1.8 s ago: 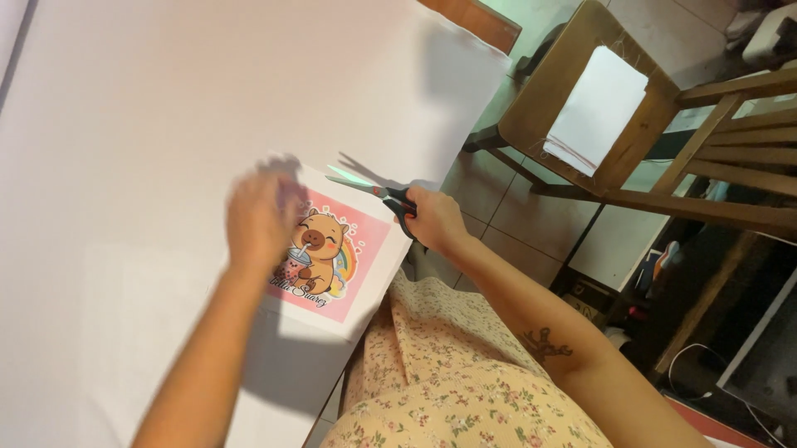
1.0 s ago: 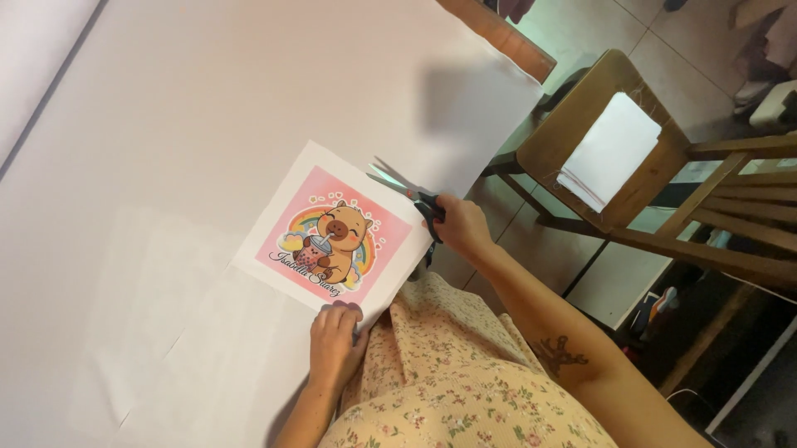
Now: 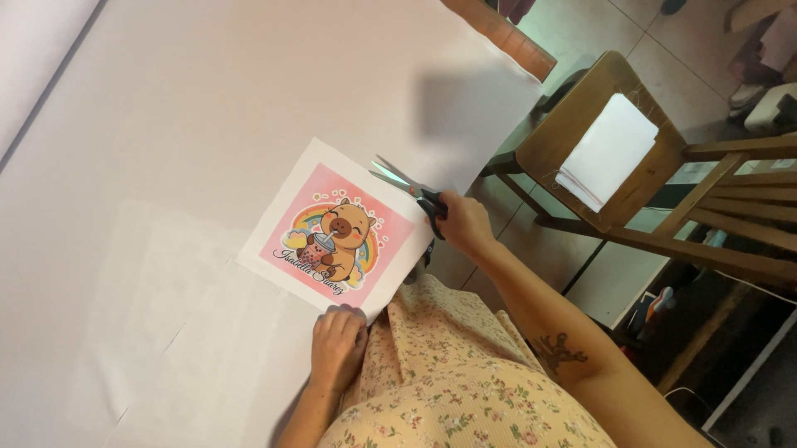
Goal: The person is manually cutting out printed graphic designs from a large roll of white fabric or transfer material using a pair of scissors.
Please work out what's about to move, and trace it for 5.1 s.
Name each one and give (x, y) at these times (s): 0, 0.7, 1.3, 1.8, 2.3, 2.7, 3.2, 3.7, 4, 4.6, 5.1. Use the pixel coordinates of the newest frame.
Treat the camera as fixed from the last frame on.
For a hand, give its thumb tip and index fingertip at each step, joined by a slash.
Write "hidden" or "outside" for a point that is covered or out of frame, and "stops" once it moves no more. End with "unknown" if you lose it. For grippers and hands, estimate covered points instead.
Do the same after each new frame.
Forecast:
black-handled scissors: (416, 192) (329, 276) (215, 311) (367, 316) (381, 298) (418, 280) (487, 264) (423, 273) (311, 321) (203, 312) (210, 281)
pink capybara print square: (335, 239) (314, 246) (291, 260) (291, 260) (311, 244) (311, 245) (335, 243) (327, 241) stops
left hand: (359, 325)/(361, 326) (226, 299)/(211, 288) (200, 289)/(177, 269) (289, 294)/(281, 273) (320, 273)/(301, 251) (323, 268)/(318, 241) (435, 223)/(426, 186) (229, 285)/(208, 268) (207, 291)/(187, 270) (190, 291)/(182, 268) (203, 290)/(190, 263)
right hand: (434, 218)/(442, 215) (318, 299)/(329, 301) (191, 312)/(198, 348) (360, 348)/(392, 350) (368, 332)/(385, 330) (404, 313)/(421, 317) (470, 285)/(475, 291) (413, 298)/(412, 311) (305, 329)/(296, 356) (180, 303)/(173, 337) (187, 270)/(182, 303)

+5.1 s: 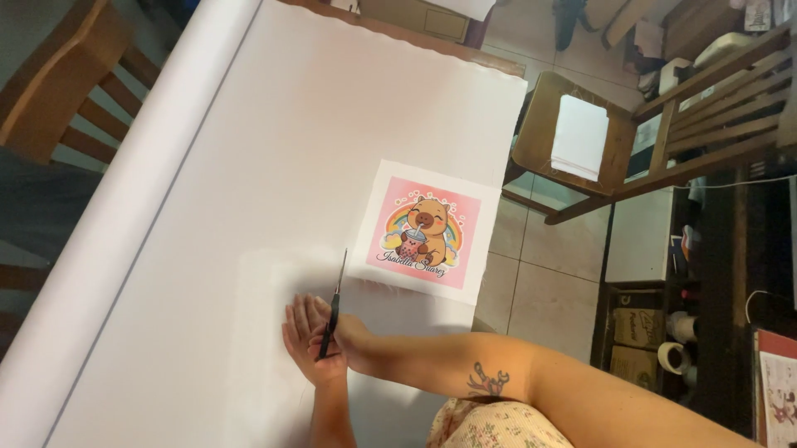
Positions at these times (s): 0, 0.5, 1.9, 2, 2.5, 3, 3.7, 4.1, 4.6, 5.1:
black-handled scissors: (335, 302) (335, 291) (344, 268) (345, 262) (349, 257) (350, 248) (355, 236) (358, 226) (359, 228) (360, 220)
left hand: (326, 319)/(309, 299) (330, 317)/(309, 295) (325, 323)/(309, 298) (324, 319)/(309, 297) (321, 318)/(309, 298) (320, 317)/(308, 298) (320, 318)/(308, 299) (319, 317)/(307, 299) (330, 317)/(306, 303) (380, 284)/(364, 263)
right hand: (316, 295)/(315, 333) (320, 299)/(311, 321) (323, 271)/(332, 299) (325, 262)/(333, 292) (329, 260)/(333, 287) (332, 250)/(335, 278) (338, 237)/(340, 264) (341, 225)/(343, 256) (339, 230)/(346, 256) (341, 221)/(346, 248)

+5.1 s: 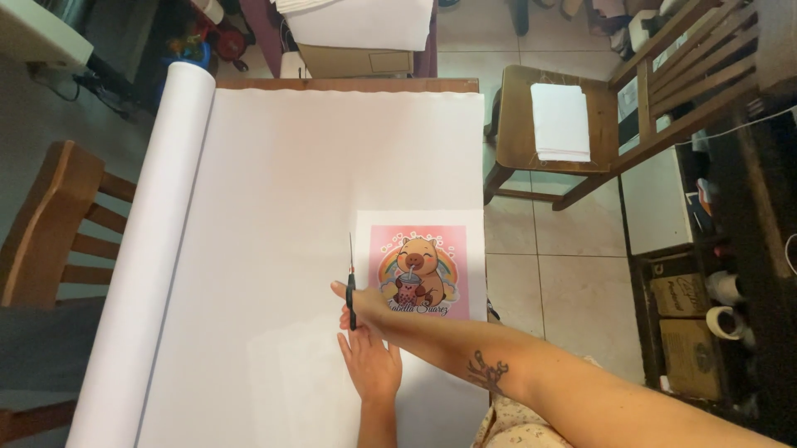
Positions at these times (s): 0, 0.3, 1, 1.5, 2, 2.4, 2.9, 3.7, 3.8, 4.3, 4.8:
black-handled scissors: (351, 277) (349, 271) (350, 260) (352, 254) (351, 251) (351, 242) (351, 233) (354, 223) (355, 223) (355, 214) (356, 206)
right hand: (332, 284)/(344, 309) (330, 276)/(343, 304) (330, 264)/(342, 293) (333, 261)/(343, 287) (334, 258)/(342, 281) (334, 247)/(341, 273) (333, 236)/(342, 263) (336, 226)/(346, 250) (337, 228)/(346, 248) (337, 216)/(347, 239) (336, 207)/(351, 231)

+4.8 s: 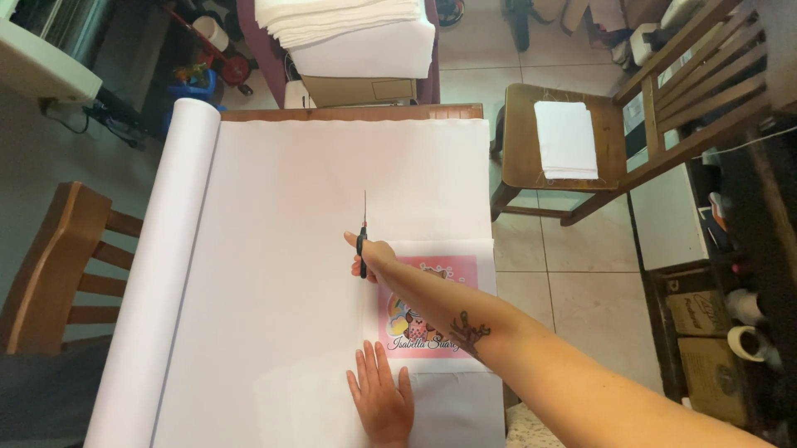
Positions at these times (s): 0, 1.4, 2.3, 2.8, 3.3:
black-handled scissors: (364, 231) (369, 216) (368, 201) (368, 193) (367, 185)
right hand: (344, 233)/(359, 257) (352, 221)/(365, 243) (350, 205)/(359, 226) (351, 195)/(360, 218) (349, 189)/(360, 212)

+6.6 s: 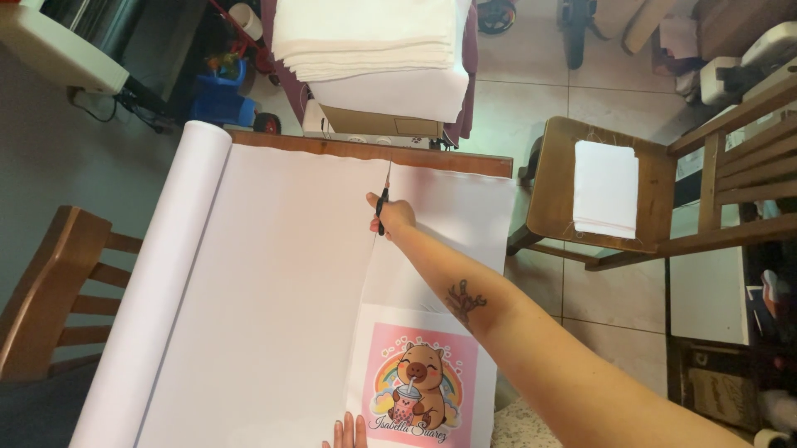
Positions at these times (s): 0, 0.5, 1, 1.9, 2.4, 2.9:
black-handled scissors: (385, 195) (391, 185) (400, 264) (450, 322) (480, 263) (561, 100)
pink capybara print square: (420, 385) (420, 385) (420, 385) (420, 385) (483, 351) (548, 165)
right hand: (368, 196)/(374, 217) (376, 183)/(384, 203) (408, 286)/(423, 276) (470, 340)/(473, 335) (489, 317)/(487, 301) (568, 116)/(546, 127)

